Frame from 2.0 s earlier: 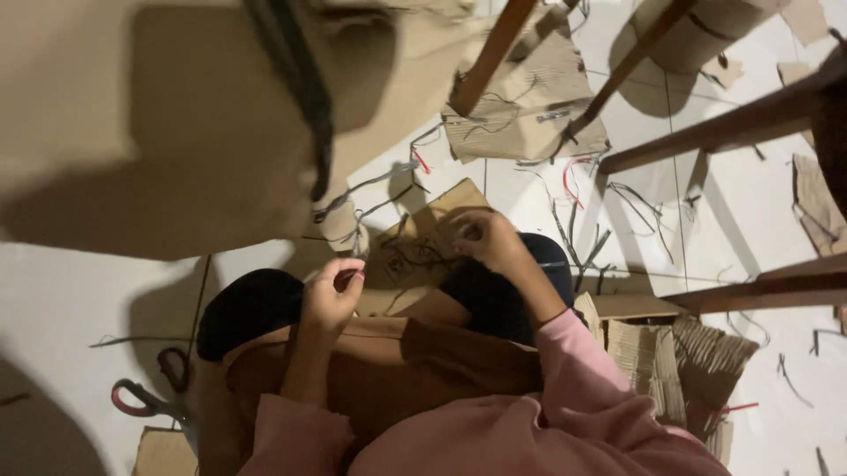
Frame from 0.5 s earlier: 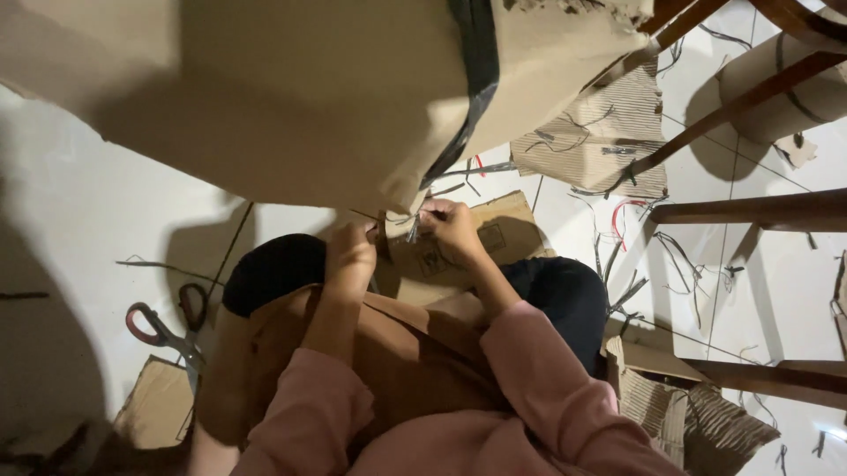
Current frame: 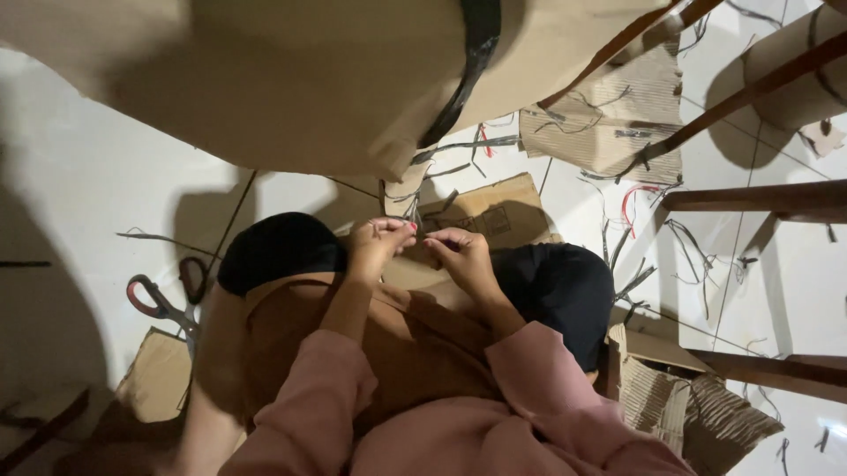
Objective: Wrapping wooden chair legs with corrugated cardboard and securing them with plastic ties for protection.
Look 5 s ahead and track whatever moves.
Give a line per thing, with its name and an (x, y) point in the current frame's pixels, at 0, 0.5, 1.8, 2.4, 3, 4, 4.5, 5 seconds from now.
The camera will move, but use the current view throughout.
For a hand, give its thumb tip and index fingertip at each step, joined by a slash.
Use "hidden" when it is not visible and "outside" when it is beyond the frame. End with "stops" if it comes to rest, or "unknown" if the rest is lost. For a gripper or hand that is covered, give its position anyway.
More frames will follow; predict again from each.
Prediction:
grey plastic tie: (416, 222) (418, 218) (412, 205) (410, 208) (421, 204) (424, 208) (424, 209) (418, 215)
left hand: (410, 228)/(402, 228) (413, 225)/(405, 221) (404, 214)/(400, 219) (397, 220)/(398, 226) (408, 215)/(398, 218) (407, 222)/(405, 241) (398, 208)/(405, 234) (400, 214)/(402, 236)
right hand: (424, 247)/(424, 241) (421, 232)/(421, 226) (411, 219)/(415, 210) (411, 210)/(413, 205) (426, 203)/(425, 202) (432, 217)/(431, 220) (429, 213)/(433, 214) (433, 193)/(431, 198)

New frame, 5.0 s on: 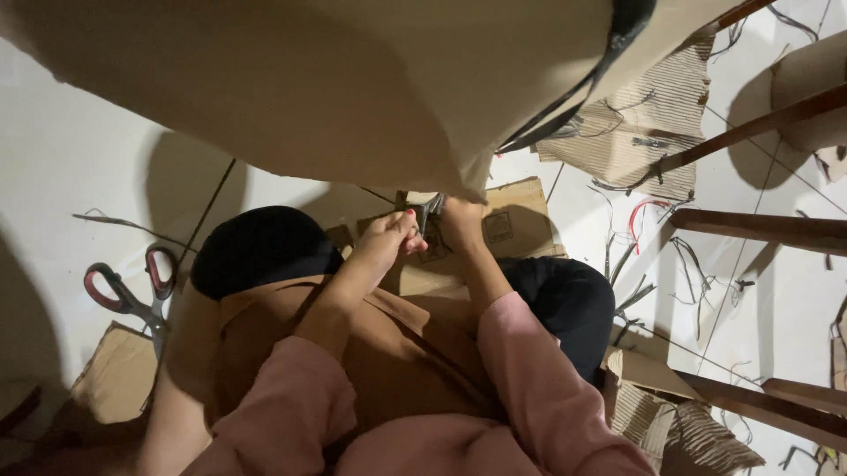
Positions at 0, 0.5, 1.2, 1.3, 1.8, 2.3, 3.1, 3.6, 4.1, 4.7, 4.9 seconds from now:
left hand: (412, 210)/(411, 234) (425, 216)/(425, 215) (431, 212)/(434, 214) (432, 212)/(435, 214) (432, 209)/(431, 207) (436, 209)/(432, 211) (434, 212)/(425, 211) (429, 216)/(423, 209) (427, 217)/(420, 209) stops
right hand: (446, 189)/(443, 194) (458, 198)/(465, 205) (429, 233)/(435, 243) (427, 235)/(435, 244) (441, 230)/(439, 239) (440, 225)/(439, 225) (445, 217)/(447, 215) (433, 202)/(439, 196) (432, 208)/(429, 208) stops

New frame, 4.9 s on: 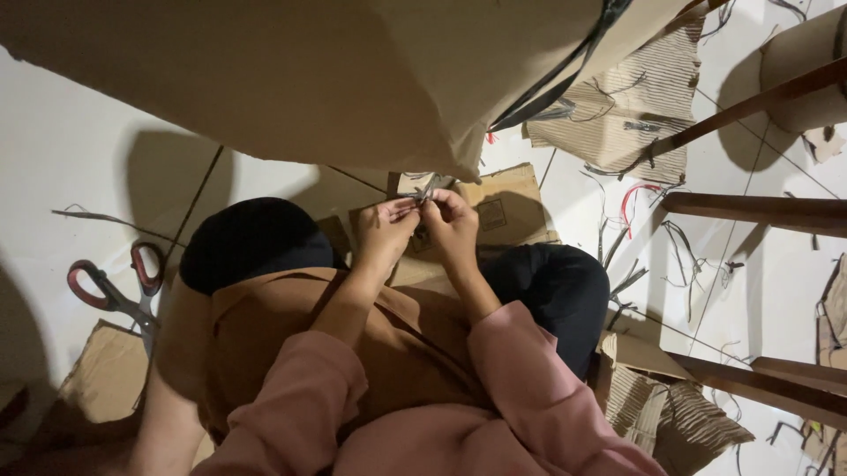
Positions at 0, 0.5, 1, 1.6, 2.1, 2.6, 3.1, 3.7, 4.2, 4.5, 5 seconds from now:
grey plastic tie: (423, 194) (418, 198) (424, 198) (423, 198) (423, 198) (423, 198) (411, 205) (334, 171) (300, 166) (298, 185) (301, 170)
left hand: (417, 216)/(416, 203) (418, 219)/(411, 200) (413, 221)/(407, 207) (408, 232)/(396, 225) (405, 258)/(402, 251) (399, 222)/(415, 216) (371, 218)/(379, 227) (332, 200)/(337, 196) (321, 193)/(326, 192) (332, 189)/(335, 190) (346, 185)/(348, 188)
right hand: (426, 205)/(422, 198) (426, 200)/(431, 191) (434, 183)/(443, 183) (457, 189)/(460, 172) (438, 228)/(449, 205) (481, 187)/(482, 181) (399, 221)/(408, 214) (331, 184)/(341, 196) (307, 191)/(321, 187) (326, 200)/(330, 202) (382, 229)/(386, 208)

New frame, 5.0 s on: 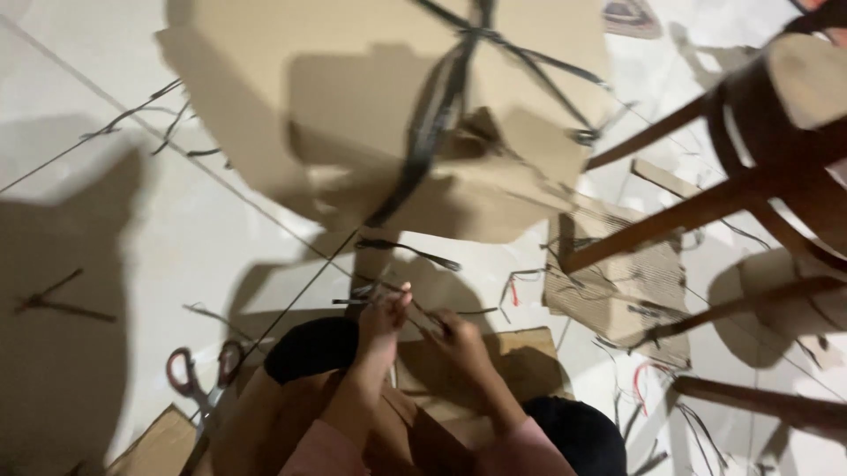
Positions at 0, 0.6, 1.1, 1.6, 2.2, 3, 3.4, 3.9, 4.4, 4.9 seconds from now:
corrugated cardboard strip with plastic ties: hidden outside outside outside outside (626, 464) (595, 461) outside outside outside
left hand: (403, 296)/(404, 298) (328, 312)/(329, 309) (373, 338)/(375, 333) (572, 371)/(562, 367) (661, 377)/(645, 372) (570, 333)/(570, 330) (567, 346)/(574, 345) outside outside outside
right hand: (429, 333)/(433, 317) (492, 434)/(490, 419) (494, 423)/(490, 415) (470, 415)/(470, 402) (550, 420)/(556, 413) outside outside outside outside outside

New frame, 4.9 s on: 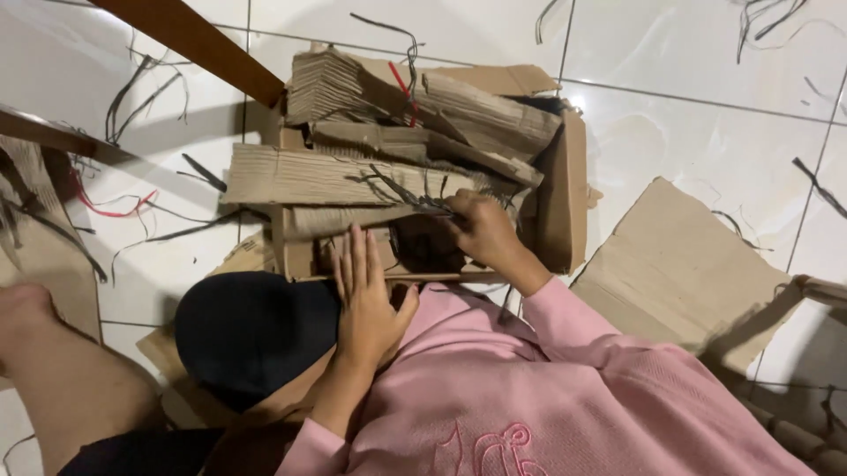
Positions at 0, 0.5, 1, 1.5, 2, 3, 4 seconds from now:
corrugated cardboard strip with plastic ties: (357, 181) (298, 247) outside outside outside outside outside
left hand: (415, 286)/(374, 232) (393, 304)/(351, 270) (301, 450)/(236, 364) outside/(232, 436) (166, 427)/(190, 408) outside outside/(132, 418)
right hand: (448, 227)/(445, 215) (412, 277)/(401, 273) (317, 435)/(274, 438) outside outside outside outside

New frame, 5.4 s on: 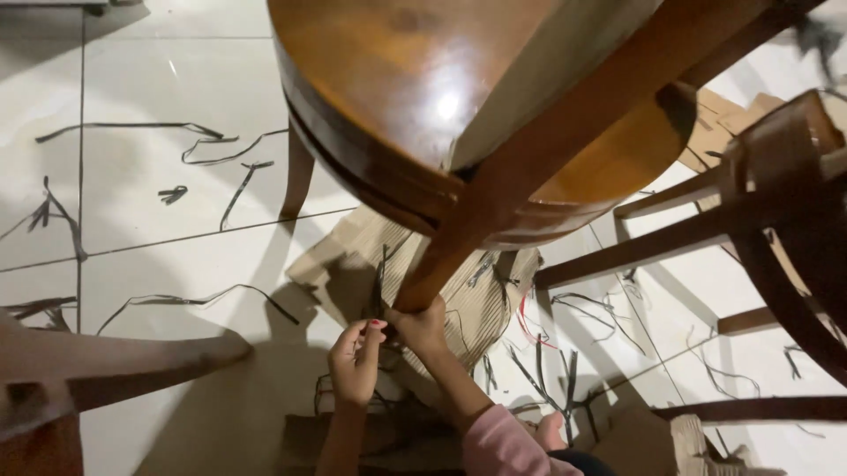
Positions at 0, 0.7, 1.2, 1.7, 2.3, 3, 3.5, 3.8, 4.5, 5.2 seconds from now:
corrugated cardboard strip with plastic ties: hidden hidden hidden outside outside outside outside outside (391, 473) outside
wooden chair with bare round seat: (483, 112) (468, 177) (456, 231) stops
left hand: (378, 332)/(383, 325) (425, 385)/(421, 377) (409, 437)/(394, 425) (383, 453)/(359, 439) (376, 452)/(358, 454) (387, 446)/(381, 435) (352, 402)/(362, 374) (336, 422)/(336, 451) (333, 454)/(334, 448) outside
right hand: (389, 310)/(399, 308) (412, 410)/(426, 382) outside outside outside outside/(409, 457) (445, 428)/(434, 415) (464, 460)/(447, 458) (483, 415)/(469, 413) (461, 455)/(464, 451)

